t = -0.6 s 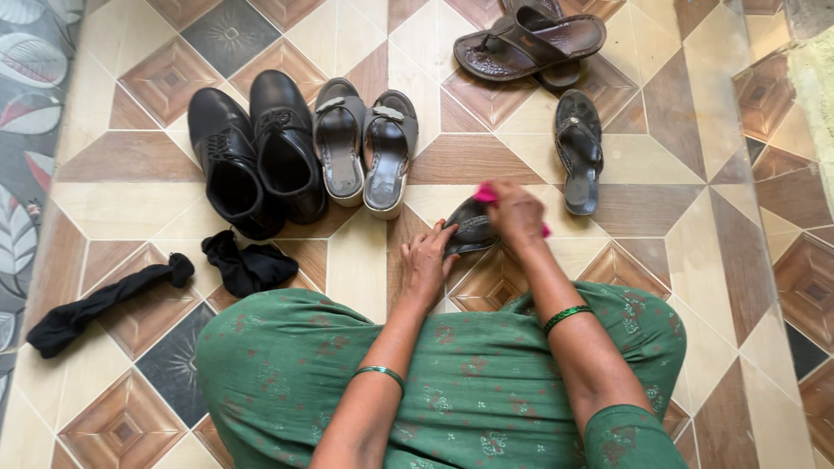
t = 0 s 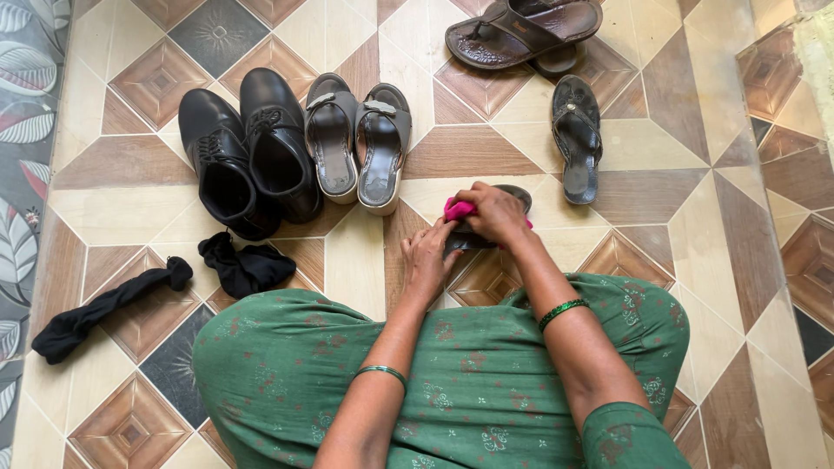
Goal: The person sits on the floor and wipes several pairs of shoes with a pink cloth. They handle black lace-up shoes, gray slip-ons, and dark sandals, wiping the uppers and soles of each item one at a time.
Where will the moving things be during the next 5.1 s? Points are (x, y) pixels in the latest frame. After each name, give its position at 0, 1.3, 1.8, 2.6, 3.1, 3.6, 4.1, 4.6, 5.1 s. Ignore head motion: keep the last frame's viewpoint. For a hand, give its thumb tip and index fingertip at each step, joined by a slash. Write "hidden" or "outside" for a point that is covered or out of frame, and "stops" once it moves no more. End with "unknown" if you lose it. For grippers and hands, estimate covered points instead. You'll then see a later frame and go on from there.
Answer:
dark thong sandal: (477, 227) (473, 216) (468, 203) (466, 207) (463, 202) stops
pink cloth: (461, 210) (512, 200) (493, 251) (495, 187) (474, 194) (464, 207) (443, 220) (435, 229) (456, 208)
left hand: (458, 254)/(455, 219) (452, 243)/(442, 209) (453, 239)/(437, 205) (449, 260)/(424, 210) (447, 260)/(423, 213) stops
right hand: (477, 213)/(462, 200) (516, 214)/(528, 190) (471, 234)/(468, 227) (509, 194)/(501, 182) (475, 214)/(466, 206) (472, 223)/(454, 210) (456, 240)/(440, 234) (455, 238)/(441, 230) (470, 218)/(455, 212)

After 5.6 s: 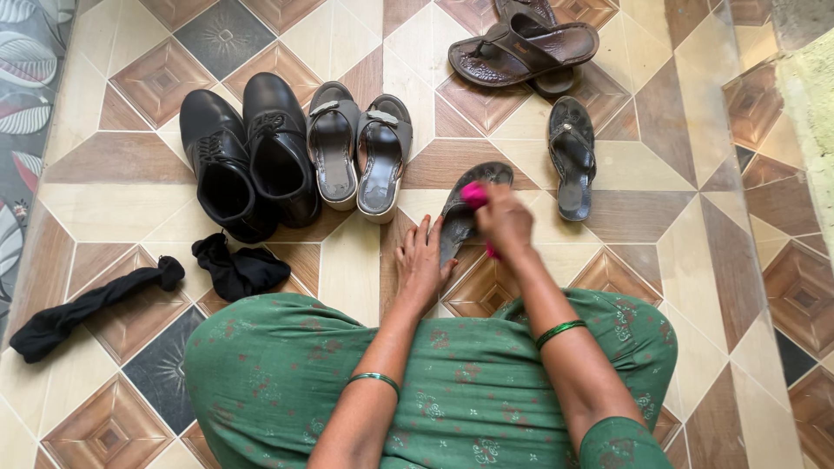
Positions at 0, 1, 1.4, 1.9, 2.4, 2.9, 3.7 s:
dark thong sandal: (468, 211) (468, 221) (464, 227) (467, 226) (464, 222) (465, 224) (468, 229)
pink cloth: (476, 197) (507, 185) (479, 188) (495, 187) (501, 190) (513, 206) (492, 184)
left hand: (452, 264)/(436, 217) (443, 266)/(434, 225) (444, 264)/(434, 227) (446, 266)/(434, 227) (446, 266)/(432, 227) (452, 271)/(433, 230) (453, 273)/(449, 228)
right hand: (484, 207)/(478, 187) (510, 194)/(502, 186) (490, 194)/(475, 188) (500, 195)/(482, 187) (505, 201)/(496, 183) (521, 202)/(521, 190) (500, 187)/(488, 175)

